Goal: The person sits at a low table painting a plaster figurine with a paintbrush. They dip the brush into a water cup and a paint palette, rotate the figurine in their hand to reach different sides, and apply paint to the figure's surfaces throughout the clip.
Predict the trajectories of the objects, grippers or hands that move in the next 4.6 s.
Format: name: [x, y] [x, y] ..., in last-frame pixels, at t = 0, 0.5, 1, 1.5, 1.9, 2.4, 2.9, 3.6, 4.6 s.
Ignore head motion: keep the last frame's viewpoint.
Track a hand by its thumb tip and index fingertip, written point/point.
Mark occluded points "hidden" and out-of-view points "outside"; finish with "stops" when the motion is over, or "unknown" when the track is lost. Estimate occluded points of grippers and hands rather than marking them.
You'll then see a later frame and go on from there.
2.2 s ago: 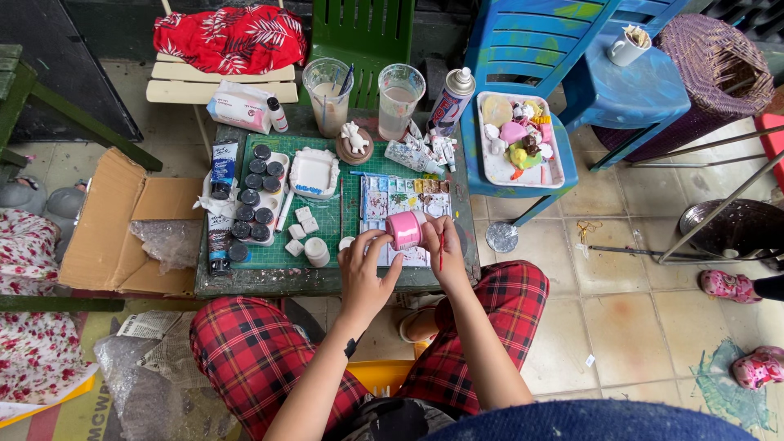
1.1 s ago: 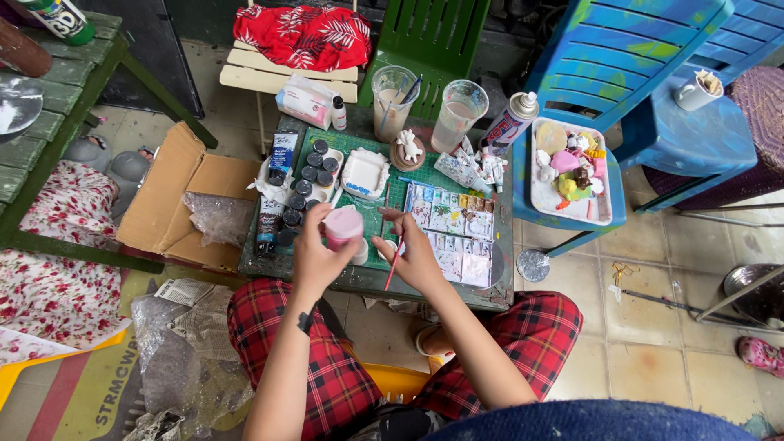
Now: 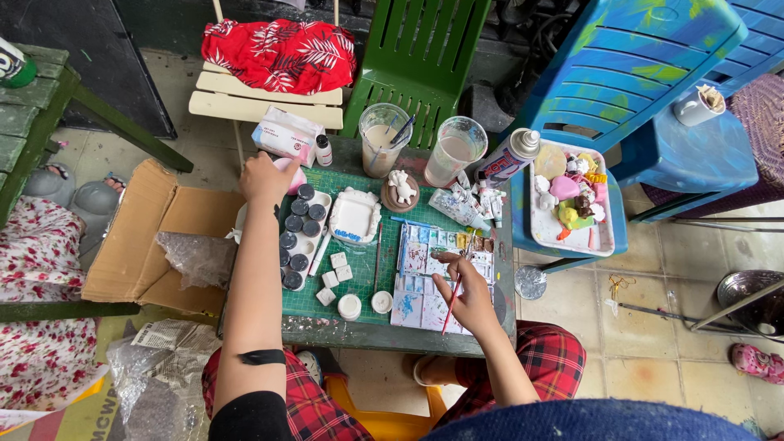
red-handled paintbrush: [454, 294] [431, 313] [439, 315] [447, 302] [453, 284] [488, 246] [510, 242] [536, 243] [425, 304]
white and blue plaster figurine with brown disc: [399, 191] [399, 191] [399, 191] [399, 191] [399, 191] [399, 191] [399, 181] [396, 183] [404, 257]
left hand: [307, 154]/[270, 155] [387, 259]/[390, 248] [430, 278]/[437, 249] [439, 257]/[442, 234] [441, 260]/[448, 228] [433, 269]/[451, 233] [413, 185]/[361, 157] [413, 190]/[368, 145] [405, 268]/[397, 222]
right hand: [434, 279]/[456, 281] [413, 289]/[431, 289] [425, 292]/[435, 291] [433, 276]/[445, 274] [438, 262]/[448, 260] [481, 220]/[481, 223] [504, 223]/[510, 225] [538, 218]/[544, 225] [398, 291]/[406, 286]

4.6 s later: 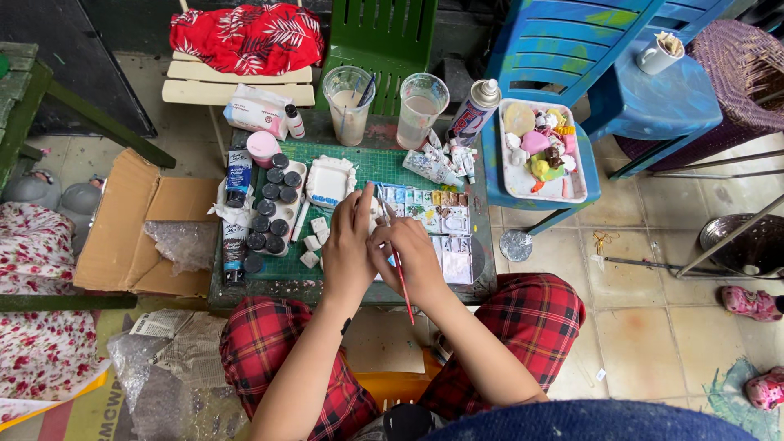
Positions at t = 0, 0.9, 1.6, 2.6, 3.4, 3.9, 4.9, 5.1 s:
red-handled paintbrush: [397, 260] [508, 205] [494, 223] [489, 252] [469, 262] [473, 256] [474, 251] [476, 249]
white and blue plaster figurine with brown disc: [371, 214] [353, 207] [373, 214] [376, 233] [365, 230] [377, 229] stops
left hand: [379, 233]/[365, 186] [370, 219]/[319, 170] [366, 225]/[354, 189] [383, 239]/[370, 219] [328, 215]/[382, 225] [342, 217]/[388, 228] [345, 219]/[393, 233] [346, 219]/[394, 233]
right hand: [371, 251]/[376, 243] [498, 186]/[493, 176] [467, 215]/[467, 211] [440, 248]/[443, 249] [438, 250]/[444, 245] [438, 244]/[445, 243] [438, 239]/[445, 238] [440, 238]/[446, 237]

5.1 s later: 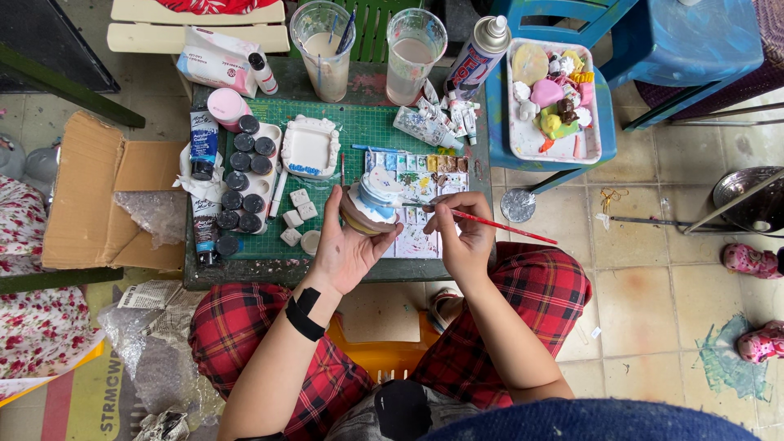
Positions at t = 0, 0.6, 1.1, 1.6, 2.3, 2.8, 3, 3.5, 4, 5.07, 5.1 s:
red-handled paintbrush: [480, 220] [477, 219] [476, 218] [482, 222] [477, 221] [528, 192] [518, 186] [466, 236] [455, 247] stops
white and blue plaster figurine with brown disc: [372, 203] [372, 205] [370, 205] [369, 204] [368, 204] [358, 202] [361, 206] [385, 221] [367, 208] [364, 196] [363, 195]
left hand: [333, 188]/[389, 200] [332, 189]/[388, 201] [331, 189]/[389, 205] [329, 188]/[389, 205] [329, 188]/[387, 206] [319, 187]/[371, 190] [387, 241]/[334, 185] [386, 239]/[385, 242] [392, 249]/[334, 183] [370, 228]/[358, 173] [369, 225]/[358, 173]
right hand: [439, 208]/[446, 207] [434, 210]/[442, 208] [434, 209]/[442, 207] [438, 210]/[447, 209] [437, 210]/[445, 208] [482, 183]/[490, 184] [477, 180]/[480, 175] [437, 206]/[444, 212] [429, 211]/[434, 222] stops

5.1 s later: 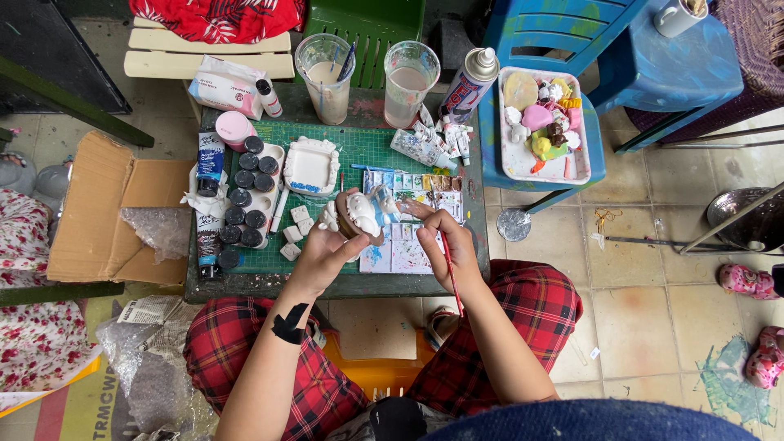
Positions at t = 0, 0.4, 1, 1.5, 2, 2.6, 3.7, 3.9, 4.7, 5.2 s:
red-handled paintbrush: [448, 262] [475, 247] [493, 238] [507, 238] [504, 247] [501, 251] [502, 238] [501, 234] [481, 203] [478, 197]
white and blue plaster figurine with brown disc: [361, 213] [356, 214] [374, 230] [377, 233] [379, 236] [380, 238] [372, 240] [375, 239] [302, 201] [258, 198]
left hand: [366, 242]/[357, 192] [344, 227]/[360, 198] [381, 258]/[364, 204] [391, 258]/[365, 194] [391, 263]/[367, 195] [391, 266]/[369, 199] [390, 265]/[357, 209] [390, 266]/[361, 208] [311, 217]/[299, 188] [260, 211]/[257, 190]
right hand: [420, 230]/[428, 238] [456, 211]/[444, 206] [461, 203]/[476, 190] [483, 222]/[476, 219] [476, 231]/[468, 229] [477, 233]/[465, 235] [485, 229]/[475, 231] [483, 222]/[474, 226] [462, 201]/[460, 205] [458, 190]/[459, 192]

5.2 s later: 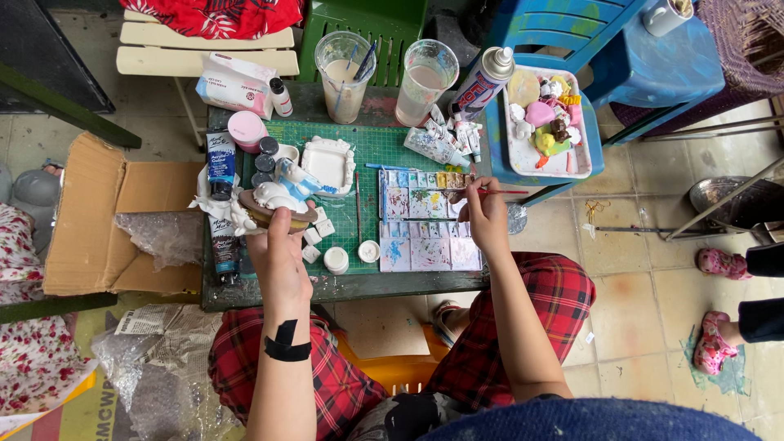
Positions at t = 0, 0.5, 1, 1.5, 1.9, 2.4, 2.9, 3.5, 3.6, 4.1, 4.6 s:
red-handled paintbrush: [488, 192] [376, 66] [361, 75] [478, 145] [447, 182] [431, 188] [433, 188] [429, 197] [428, 197] [433, 205] [487, 201]
white and blue plaster figurine with brown disc: [279, 200] [282, 190] [274, 191] [284, 188] [289, 191] [294, 192] [293, 193] [297, 195] [296, 194] [339, 198] [366, 212]
left hand: [283, 213]/[276, 191] [285, 202]/[278, 182] [279, 203]/[281, 186] [286, 202]/[280, 180] [297, 200]/[294, 182] [306, 202]/[298, 184] [305, 204]/[296, 186] [307, 205]/[300, 188] [309, 206]/[304, 189] [347, 217]/[344, 194] [346, 221]/[367, 195]
right hand: [468, 186]/[469, 187] [374, 59]/[386, 53] [361, 55]/[374, 53] [474, 141]/[474, 144] [440, 180]/[437, 180] [429, 189]/[430, 185] [428, 189]/[428, 188] [430, 202]/[423, 202] [431, 201]/[423, 201] [425, 199]/[421, 199] [482, 193]/[479, 189]

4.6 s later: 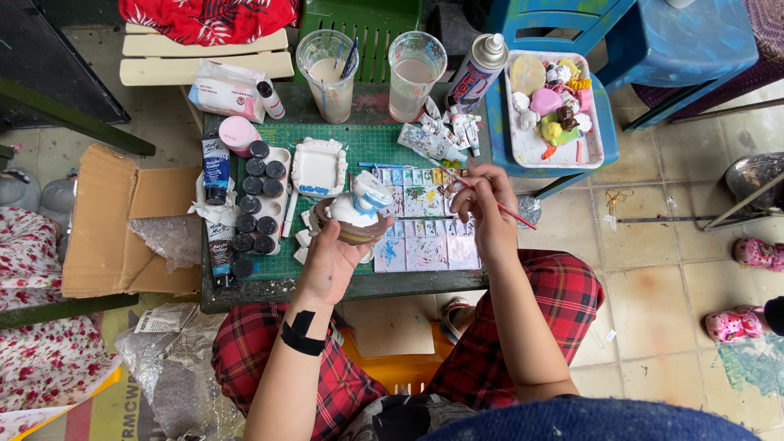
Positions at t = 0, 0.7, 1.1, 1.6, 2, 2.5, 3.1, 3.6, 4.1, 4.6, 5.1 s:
red-handled paintbrush: [485, 196] [482, 258] [498, 256] [501, 191] [437, 182] [423, 193] [470, 174] [498, 234] [501, 256] stops
white and blue plaster figurine with brown disc: [355, 212] [389, 233] [402, 238] [320, 206] [286, 200] [299, 200] [315, 199] [383, 227] [396, 238] stops
left hand: [332, 222]/[359, 194] [383, 268]/[395, 209] [405, 279]/[398, 208] [318, 244]/[324, 193] [280, 236]/[287, 188] [298, 232]/[295, 188] [311, 232]/[309, 186] [374, 263]/[378, 204] [400, 283]/[382, 213] stops
right hand: [480, 188]/[477, 183] [462, 247]/[467, 244] [477, 249]/[481, 244] [459, 177]/[468, 178] [418, 178]/[422, 177] [416, 197]/[409, 192] [449, 169]/[445, 171] [477, 223]/[477, 222] [473, 247]/[476, 245] [474, 246]/[475, 244] [480, 243]/[481, 241]

